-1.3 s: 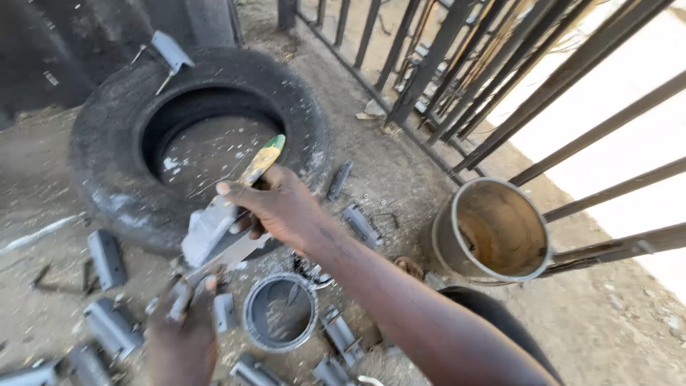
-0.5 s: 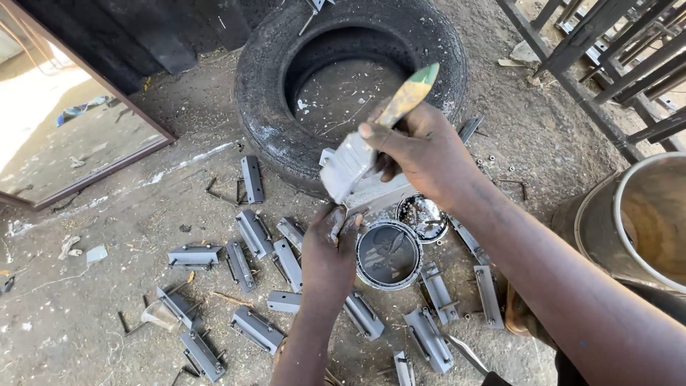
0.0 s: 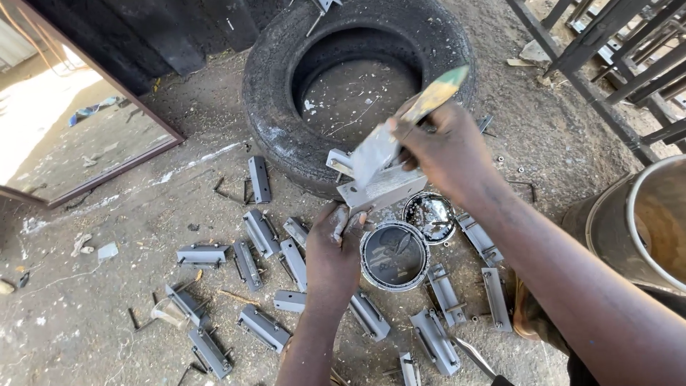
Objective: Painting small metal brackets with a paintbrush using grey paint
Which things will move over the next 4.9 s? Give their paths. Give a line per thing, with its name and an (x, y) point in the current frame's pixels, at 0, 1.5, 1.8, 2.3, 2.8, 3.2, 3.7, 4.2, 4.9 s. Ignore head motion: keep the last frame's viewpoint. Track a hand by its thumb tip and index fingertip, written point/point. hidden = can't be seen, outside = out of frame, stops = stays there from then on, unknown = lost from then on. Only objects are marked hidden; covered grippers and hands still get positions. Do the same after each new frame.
paintbrush with yellow and green handle: (403, 123) (423, 136) (416, 174) (401, 236) (394, 241) (417, 248) (482, 136) (406, 145) (458, 113)
metal angle bracket with holes: (384, 190) (354, 181) (342, 201) (330, 200) (316, 194) (316, 191) (333, 175) (377, 190) (363, 178)
left hand: (352, 212)/(362, 205) (319, 222)/(324, 206) (312, 234)/(297, 213) (304, 213)/(314, 221) (289, 210)/(298, 215) (288, 210)/(300, 206) (312, 205)/(317, 195) (348, 221)/(344, 202) (328, 209)/(330, 193)
right hand: (400, 129)/(399, 133) (415, 139)/(412, 134) (415, 182)/(414, 174) (398, 243)/(403, 241) (390, 246)/(394, 258) (413, 249)/(415, 251) (487, 128)/(491, 135) (411, 142)/(407, 154) (453, 113)/(448, 114)

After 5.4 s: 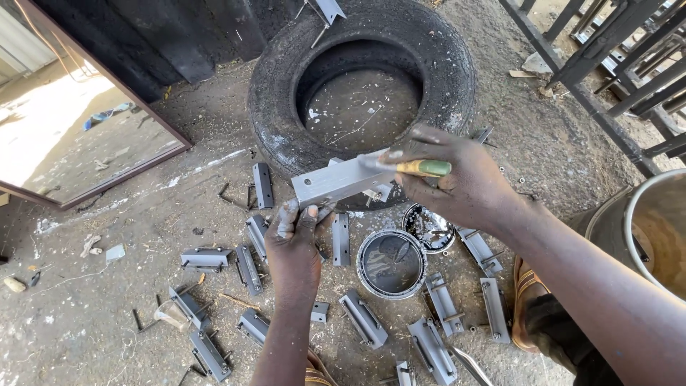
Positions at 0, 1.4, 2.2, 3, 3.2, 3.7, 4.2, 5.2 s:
paintbrush with yellow and green handle: (399, 165) (449, 118) (403, 144) (399, 146) (403, 150) (365, 193) (356, 239) (403, 214)
metal angle bracket with holes: (341, 180) (349, 186) (347, 196) (336, 201) (334, 202) (348, 223) (334, 230) (322, 186)
left hand: (310, 212)/(313, 195) (314, 222)/(316, 203) (318, 222)/(317, 205) (296, 217)/(304, 221) (297, 216)/(304, 219) (328, 235)/(337, 223) (338, 239)/(339, 226) (306, 235)/(301, 229)
right hand: (423, 148)/(414, 135) (444, 125)/(438, 119) (396, 160)/(393, 149) (397, 158)/(387, 142) (401, 156)/(395, 153) (371, 204)/(365, 184) (380, 229)/(360, 220) (392, 201)/(405, 220)

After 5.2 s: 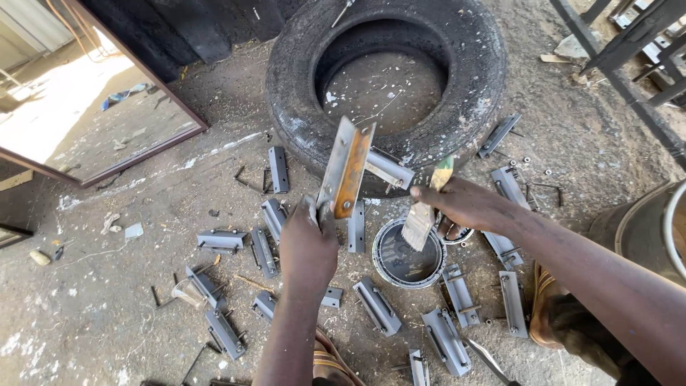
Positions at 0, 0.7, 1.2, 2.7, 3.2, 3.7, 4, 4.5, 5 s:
paintbrush with yellow and green handle: (429, 202) (412, 238) (413, 241) (437, 137) (414, 156) (406, 160) (412, 159) (403, 161) (433, 124)
metal angle bracket with holes: (346, 169) (330, 180) (320, 173) (359, 161) (368, 155) (363, 150) (364, 150) (363, 156) (373, 170)
left hand: (329, 219)/(323, 213) (306, 205)/(313, 221) (294, 205)/(308, 202) (341, 198)/(340, 206) (340, 199)/(342, 210) (338, 199)/(342, 208) (342, 200)/(344, 209) (340, 197)/(345, 217) (347, 213)/(348, 211)
right hand: (418, 187)/(429, 208) (401, 248)/(405, 241) (404, 251)/(415, 247) (424, 139)/(420, 150) (400, 165)/(399, 165) (399, 171)/(395, 163) (402, 168)/(401, 162) (383, 167)/(387, 166) (420, 133)/(418, 136)

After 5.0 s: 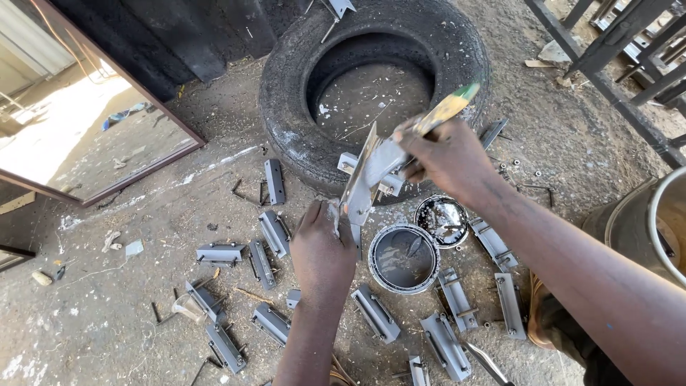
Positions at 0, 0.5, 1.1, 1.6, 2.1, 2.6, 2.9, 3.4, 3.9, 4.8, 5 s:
paintbrush with yellow and green handle: (416, 131) (442, 111) (446, 121) (433, 129) (426, 137) (431, 145) (413, 191) (425, 155) (406, 169) (411, 156) (416, 155)
metal angle bracket with holes: (362, 177) (377, 176) (371, 177) (359, 179) (357, 178) (375, 185) (369, 183) (372, 200) stops
left hand: (338, 220)/(339, 217) (347, 222)/(349, 215) (344, 222)/(339, 215) (339, 220)/(334, 214) (337, 217)/(334, 213) (344, 220)/(345, 218) (341, 224)/(340, 220) (334, 216)/(341, 231) (341, 213)/(351, 223) (337, 212)/(350, 224) (325, 212)/(339, 223)
right hand: (403, 140)/(403, 143) (433, 111)/(432, 117) (433, 126)/(435, 126) (416, 133)/(412, 125) (411, 156)/(410, 137) (416, 171)/(406, 154) (406, 213)/(397, 197) (433, 164)/(428, 144) (426, 165)/(425, 147) (411, 162)/(424, 168) (422, 151)/(432, 148)

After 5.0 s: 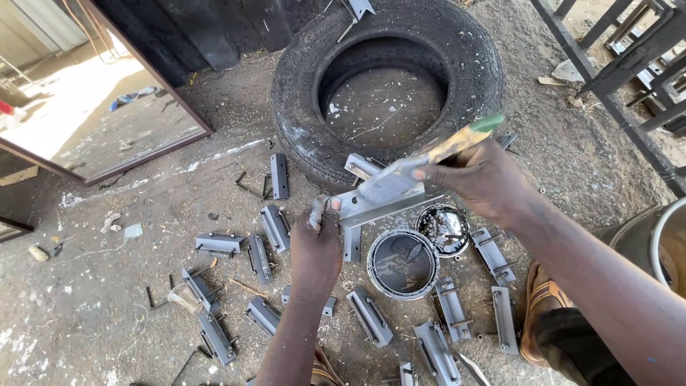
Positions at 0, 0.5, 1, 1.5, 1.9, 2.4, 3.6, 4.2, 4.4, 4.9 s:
paintbrush with yellow and green handle: (427, 161) (451, 138) (446, 147) (481, 120) (489, 123) (424, 166) (455, 153) (467, 143) (435, 164) (472, 147)
metal angle bracket with holes: (384, 204) (369, 193) (374, 199) (357, 183) (358, 183) (385, 206) (382, 202) (370, 197) (368, 207) (376, 202)
left hand: (332, 210)/(345, 222) (317, 201)/(327, 214) (323, 201)/(333, 214) (302, 200)/(314, 207) (314, 203)/(323, 213) (339, 206)/(350, 221) (340, 212)/(347, 203) (324, 211)/(338, 211) (337, 216)/(347, 230) (328, 220)/(336, 216)
right hand: (434, 157)/(443, 156) (450, 147)/(458, 141) (443, 164)/(441, 158) (472, 128)/(468, 122) (480, 117)/(475, 124) (424, 177)/(422, 168) (445, 161)/(453, 164) (456, 152)/(463, 161) (424, 172)/(430, 181) (456, 160)/(466, 154)

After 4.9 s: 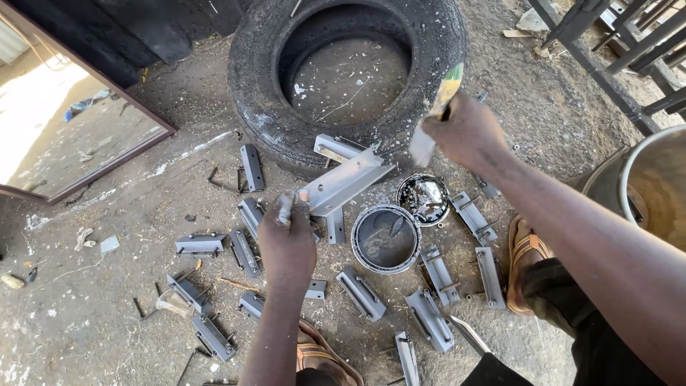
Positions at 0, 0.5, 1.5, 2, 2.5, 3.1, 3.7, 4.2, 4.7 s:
paintbrush with yellow and green handle: (437, 113) (410, 121) (356, 200) (339, 216) (455, 119) (446, 184) (487, 135) (399, 196) (401, 193)
metal angle bracket with holes: (345, 182) (351, 210) (332, 205) (336, 201) (336, 190) (326, 196) (325, 214) (343, 221) (339, 218)
dark metal U-bolt: (518, 165) (518, 165) (518, 165) (518, 165) (518, 165) (518, 165) (459, 131) (365, 201) (367, 196)
left hand: (297, 207)/(306, 202) (320, 218)/(329, 212) (352, 213)/(352, 229) (339, 212)/(346, 206) (294, 211)/(309, 212) (281, 202)/(294, 215) (300, 205)/(299, 202) (307, 195)/(309, 196) (298, 192)/(308, 198)
right hand: (423, 128)/(433, 120) (407, 155)/(403, 140) (369, 197)/(373, 194) (345, 216)/(353, 212) (446, 142)/(468, 145) (450, 197)/(452, 205) (469, 142)/(472, 142) (367, 210)/(367, 214) (370, 201)/(362, 200)

